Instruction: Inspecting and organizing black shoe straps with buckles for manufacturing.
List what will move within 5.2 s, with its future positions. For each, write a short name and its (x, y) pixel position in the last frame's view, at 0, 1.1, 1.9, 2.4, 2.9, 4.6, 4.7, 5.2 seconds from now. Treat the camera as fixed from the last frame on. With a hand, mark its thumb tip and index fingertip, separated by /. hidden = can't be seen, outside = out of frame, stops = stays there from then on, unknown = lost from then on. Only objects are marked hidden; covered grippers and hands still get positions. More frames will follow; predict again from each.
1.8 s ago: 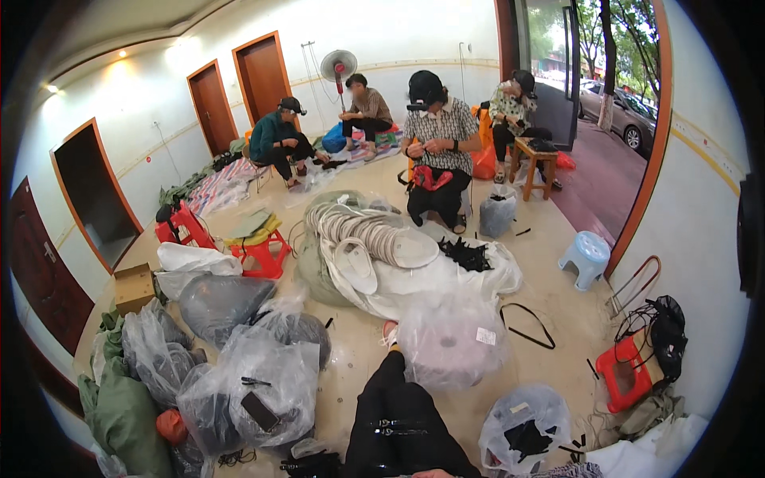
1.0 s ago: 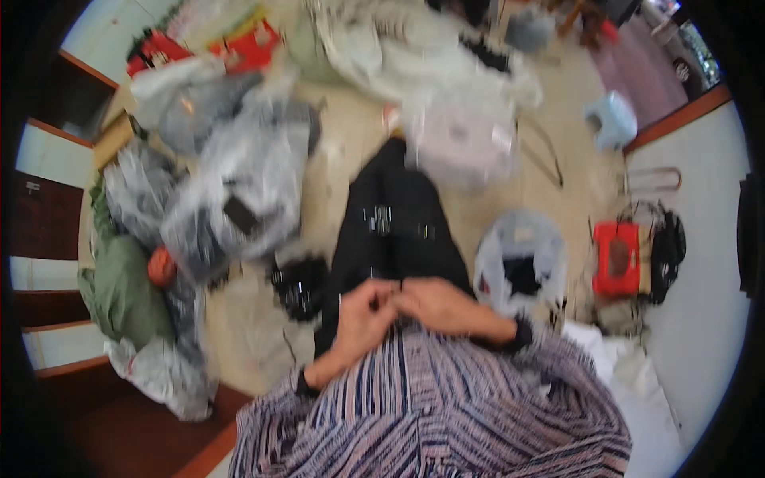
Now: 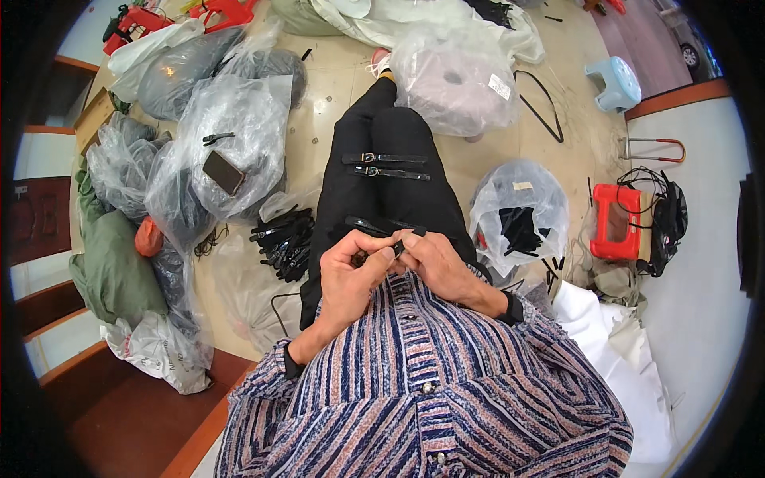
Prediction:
black shoe strap with metal buckle: (398, 247) (398, 253) (405, 251) (390, 263) (407, 265) (395, 257) (395, 258) (397, 251)
left hand: (387, 252)/(389, 244) (391, 257)/(395, 256) (396, 252)/(398, 250) (394, 263)/(392, 257) (399, 269)/(399, 264) (380, 256)/(383, 236) (385, 257)/(387, 236) (399, 261)/(395, 243)
right hand: (405, 234)/(416, 265) (402, 254)/(403, 261) (411, 229)/(399, 260) (389, 275)/(397, 270) (419, 243)/(421, 279) (412, 249)/(409, 262) (409, 252)/(408, 263) (403, 253)/(409, 262)

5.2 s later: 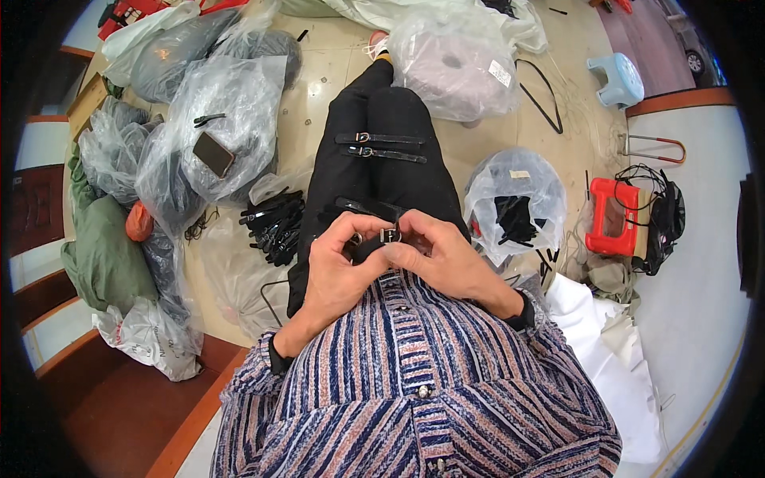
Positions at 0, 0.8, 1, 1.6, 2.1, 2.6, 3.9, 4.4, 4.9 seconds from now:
black shoe strap with metal buckle: (387, 237) (395, 232) (397, 231) (394, 225) (387, 231) (386, 230) (375, 292) (383, 284) (377, 292)
left hand: (389, 247)/(385, 227) (389, 237)/(399, 254) (393, 242)/(399, 257) (382, 235)/(382, 223) (375, 228)/(374, 221) (387, 242)/(386, 218) (393, 303)/(394, 283) (392, 295)/(389, 271) (398, 304)/(397, 286)
right hand: (394, 239)/(399, 247) (403, 231)/(399, 229) (406, 225)/(402, 235) (402, 229)/(402, 226) (400, 227)/(403, 226) (405, 232)/(407, 221) (396, 290)/(405, 305) (401, 282)/(408, 299) (395, 288)/(410, 304)

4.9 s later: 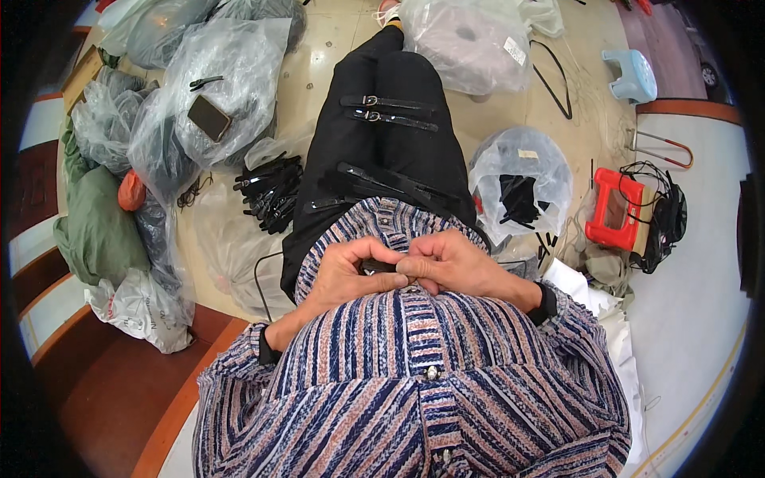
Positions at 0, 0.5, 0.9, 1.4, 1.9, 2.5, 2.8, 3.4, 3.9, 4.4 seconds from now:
black shoe strap with metal buckle: (380, 266) (384, 256) (389, 238) (390, 241) (401, 227) (398, 235) (394, 245) (382, 235) (387, 233) (389, 249)
left hand: (402, 280)/(401, 262) (398, 267)/(395, 242) (400, 249)/(398, 230) (398, 248)/(396, 226) (391, 230)/(395, 221) (389, 235)/(389, 228) (387, 243)/(388, 234) (379, 234)/(384, 221) (383, 236)/(383, 225) (385, 247)/(387, 237)
right hand: (400, 264)/(414, 282) (402, 251)/(407, 266) (408, 227)/(413, 223) (399, 234)/(405, 240) (413, 205)/(429, 245) (405, 229)/(403, 239) (390, 257)/(398, 248) (402, 245)/(409, 239) (395, 235)/(402, 233) (396, 263)/(404, 254)

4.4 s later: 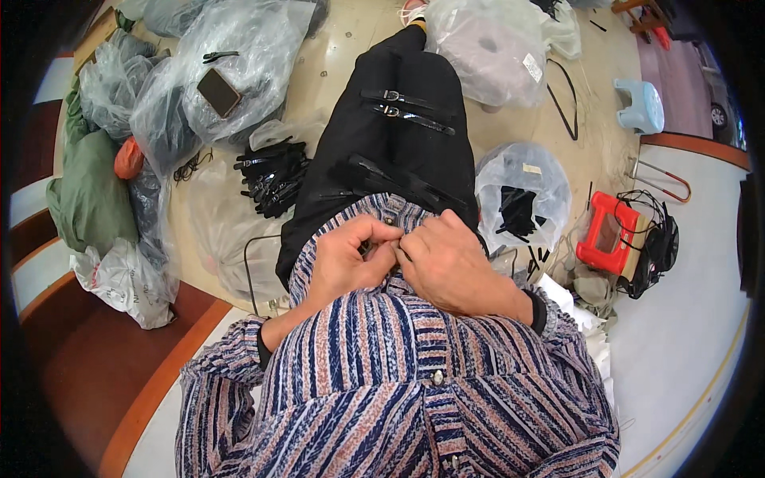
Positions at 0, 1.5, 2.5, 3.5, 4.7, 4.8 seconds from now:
black shoe strap with metal buckle: (394, 246) (373, 199) (388, 216) (405, 209) (415, 115) (415, 115)
left hand: (390, 244)/(394, 234) (391, 215)/(391, 200) (407, 238)/(404, 213) (390, 213)/(394, 203) (329, 122)/(333, 113) (327, 125)/(341, 123)
right hand: (400, 261)/(409, 253) (403, 198)/(392, 195) (409, 215)/(405, 210) (409, 214)/(411, 213) (400, 183)/(405, 174) (403, 183)/(406, 174)

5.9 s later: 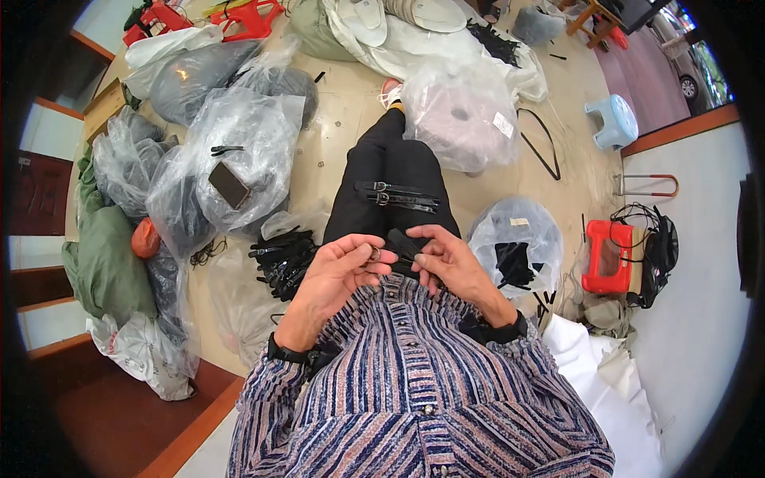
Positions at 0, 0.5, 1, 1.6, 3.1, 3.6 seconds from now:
black shoe strap: (406, 247) (394, 257) (398, 274) (382, 292) (386, 317) (388, 327)
small metal buckle: (375, 253) (371, 248) (391, 272) (390, 296) (401, 319) hidden
left hand: (367, 248)/(381, 242) (365, 248)/(374, 236) (387, 278)/(389, 259) (384, 303)/(386, 285) (397, 327)/(397, 308) (404, 337)/(404, 322)
right hand: (420, 258)/(411, 243) (408, 265)/(402, 258) (403, 270)/(397, 268) (401, 300)/(400, 307) (404, 319)/(408, 337) (404, 326)/(408, 343)

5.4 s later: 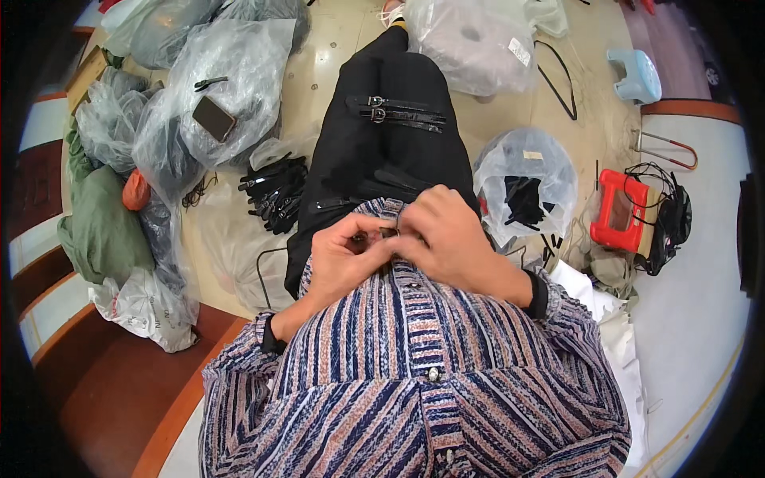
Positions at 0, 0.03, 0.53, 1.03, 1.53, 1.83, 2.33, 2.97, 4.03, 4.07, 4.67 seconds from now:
black shoe strap: (387, 233) (389, 234) (395, 231) (401, 225) (401, 235) (397, 239) (389, 211) (368, 214) (373, 225) (373, 226) (381, 228)
small metal buckle: (392, 233) (393, 234) (397, 231) hidden hidden hidden (387, 217) hidden hidden hidden (387, 217)
left hand: (391, 243)/(389, 226) (392, 244)/(390, 226) (395, 243)/(393, 226) (391, 228)/(388, 221) (390, 234)/(388, 233) (390, 239)/(393, 228) (369, 230)/(369, 201) (387, 227)/(387, 209) (396, 236)/(393, 214) (396, 237)/(394, 216) (384, 240)/(389, 203)
right hand: (399, 227)/(412, 223) (392, 236)/(409, 228) (403, 226)/(416, 253) (413, 204)/(424, 249) (394, 240)/(400, 243) (411, 239)/(414, 237) (405, 214)/(406, 233) (397, 211)/(389, 227) (404, 224)/(404, 207) (403, 225)/(404, 209) (398, 235)/(396, 221)

